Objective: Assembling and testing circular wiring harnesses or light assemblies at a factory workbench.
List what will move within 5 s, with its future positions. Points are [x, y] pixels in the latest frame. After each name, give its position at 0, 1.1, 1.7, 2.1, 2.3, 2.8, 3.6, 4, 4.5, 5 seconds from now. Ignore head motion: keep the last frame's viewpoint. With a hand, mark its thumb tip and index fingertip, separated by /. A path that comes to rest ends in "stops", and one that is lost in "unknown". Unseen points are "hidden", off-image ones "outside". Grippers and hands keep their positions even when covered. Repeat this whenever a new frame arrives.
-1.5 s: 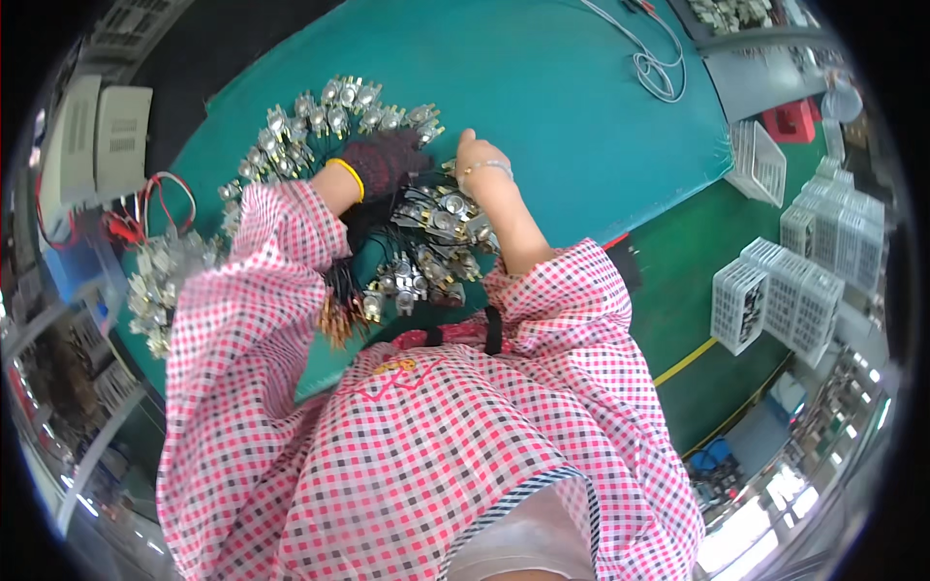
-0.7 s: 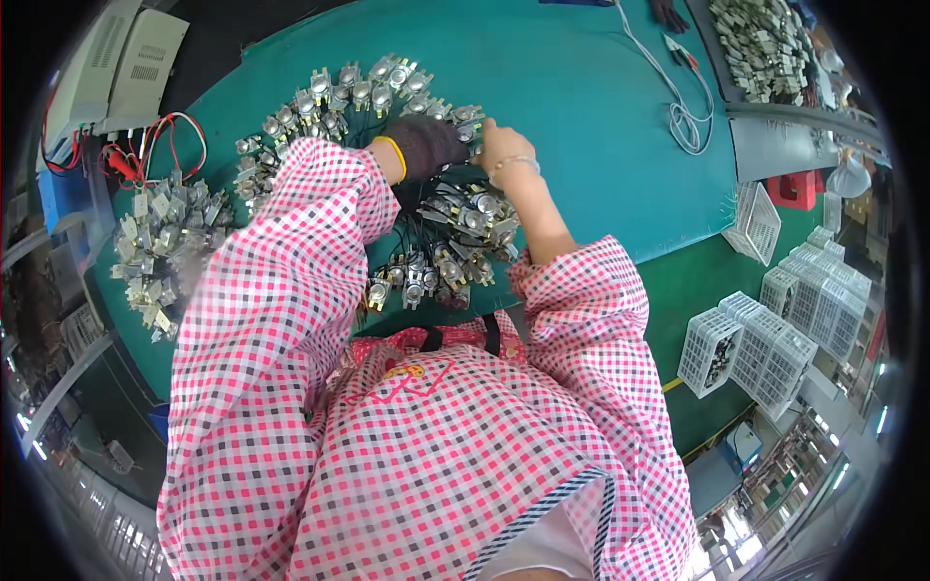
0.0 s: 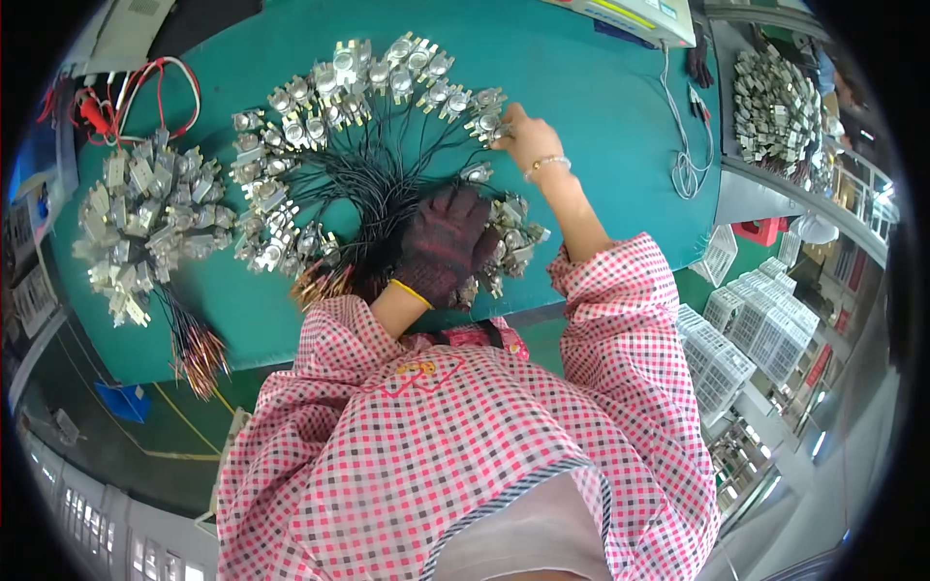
fanned bundle of black wires with metal thermostats: [381, 182] [377, 209] [377, 209] [368, 202] [367, 186] [368, 192] [375, 199] [370, 195] [377, 187] [371, 194]
left hand: [490, 241]/[487, 204] [517, 282]/[495, 267] [500, 268]/[451, 266] [510, 207]/[492, 194] [475, 185]/[456, 173] [461, 185]/[451, 163] [453, 171]/[443, 159] [452, 171]/[447, 165] [459, 190]/[451, 180] [459, 181]/[451, 170]
right hand: [495, 145]/[505, 122] [473, 208]/[463, 188] [463, 173]/[455, 147] [505, 173]/[492, 153] [497, 168]/[494, 150] [489, 161]/[493, 159] [496, 173]/[489, 165] [492, 167]/[486, 160] [495, 181]/[492, 175] [496, 210]/[496, 185]

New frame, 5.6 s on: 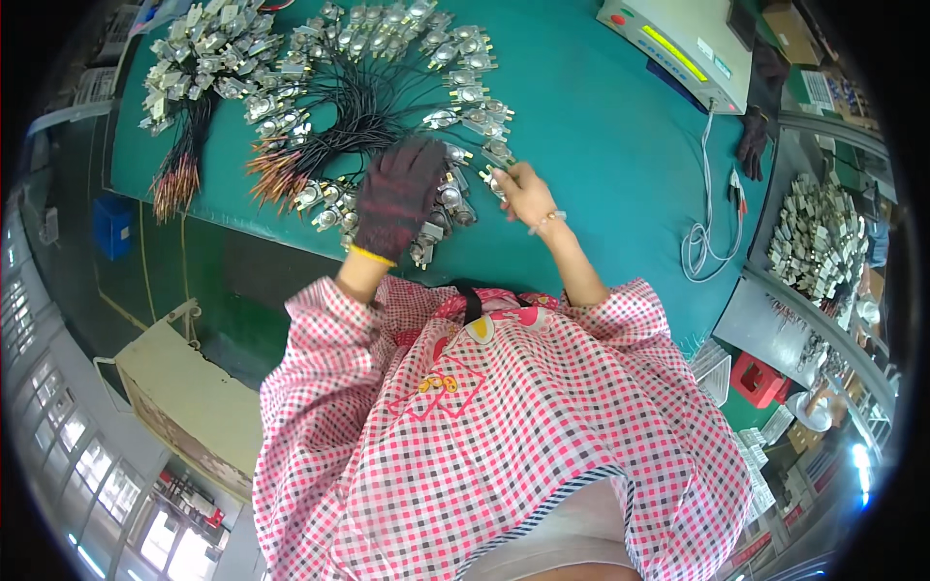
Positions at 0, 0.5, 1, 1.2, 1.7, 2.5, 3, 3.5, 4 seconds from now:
left hand: [438, 178]/[444, 149] [460, 221]/[460, 189] [455, 225]/[453, 193] [453, 227]/[449, 193] [453, 227]/[442, 188] stops
right hand: [491, 178]/[504, 182] [491, 181]/[498, 168] [475, 200]/[462, 173] [471, 185]/[457, 170] [475, 163]/[467, 157] [462, 185]/[466, 167] [436, 169]/[457, 154] [443, 154]/[462, 137] [474, 140]/[472, 129]

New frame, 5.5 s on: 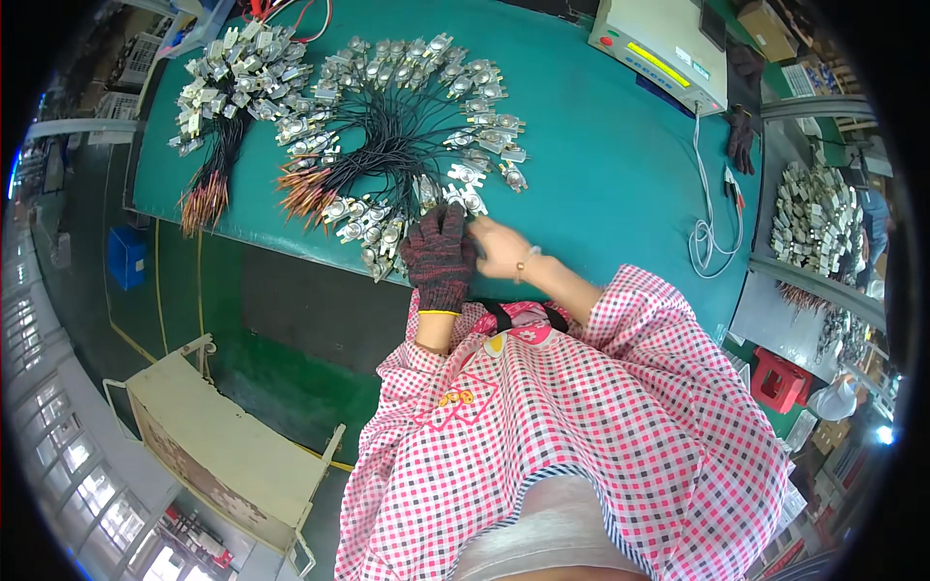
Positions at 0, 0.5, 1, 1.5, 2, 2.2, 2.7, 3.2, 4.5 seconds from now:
right hand: [482, 251]/[473, 235] [461, 217]/[444, 191] [468, 218]/[448, 192] [468, 222]/[451, 199] [495, 178]/[482, 172] [470, 203]/[464, 193] [479, 198]/[470, 186] [480, 203]/[467, 187] [498, 228]/[505, 219]

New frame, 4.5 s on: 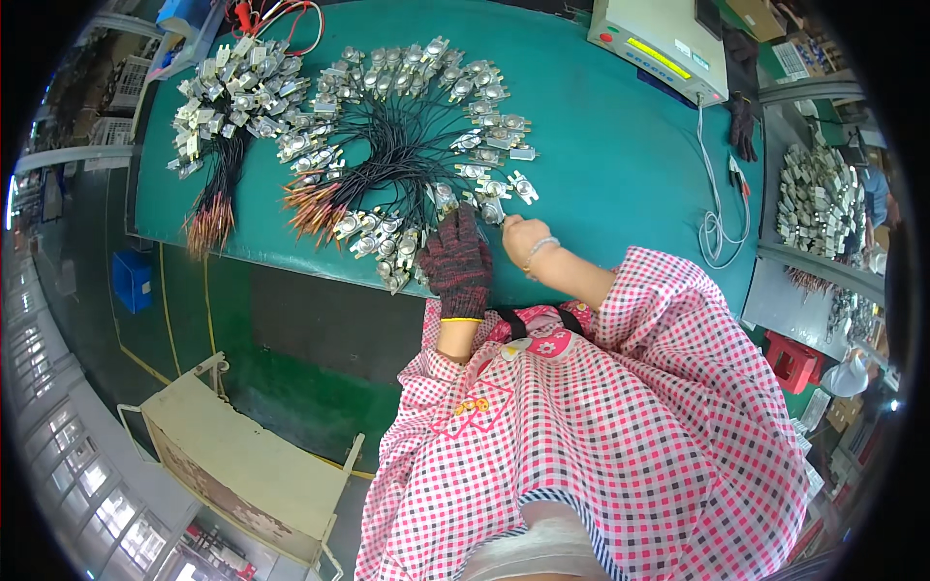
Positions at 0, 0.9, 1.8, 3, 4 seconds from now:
left hand: [480, 246]/[463, 206] [490, 227]/[485, 207] [496, 207]/[491, 186] [479, 232]/[465, 201] [520, 271]/[501, 245]
right hand: [510, 231]/[516, 222] [496, 202]/[502, 177] [506, 182]/[510, 161] [510, 188]/[512, 175] [496, 190]/[499, 173]

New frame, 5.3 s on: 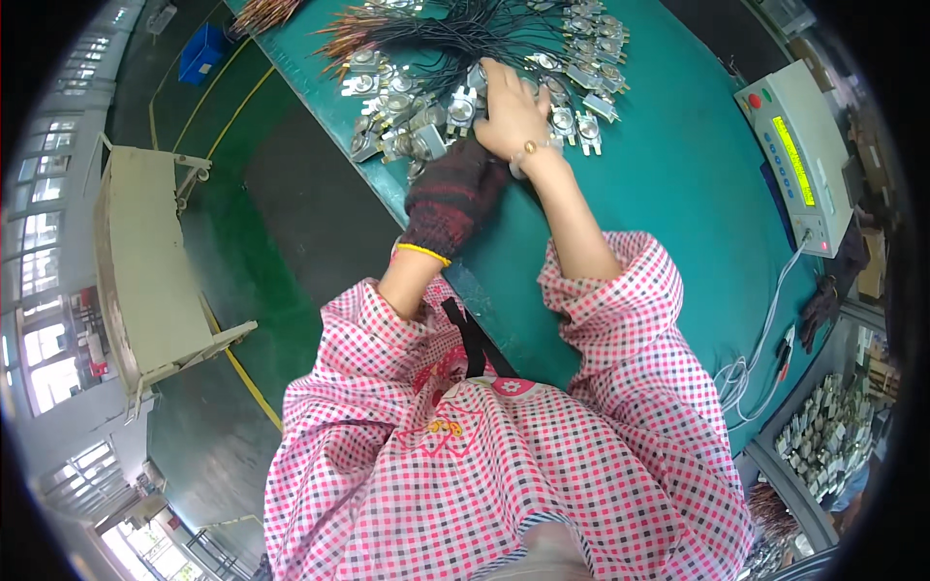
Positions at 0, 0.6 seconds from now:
left hand: [497, 173]/[490, 153] [467, 152]/[459, 121]
right hand: [485, 106]/[489, 63] [523, 123]/[504, 75]

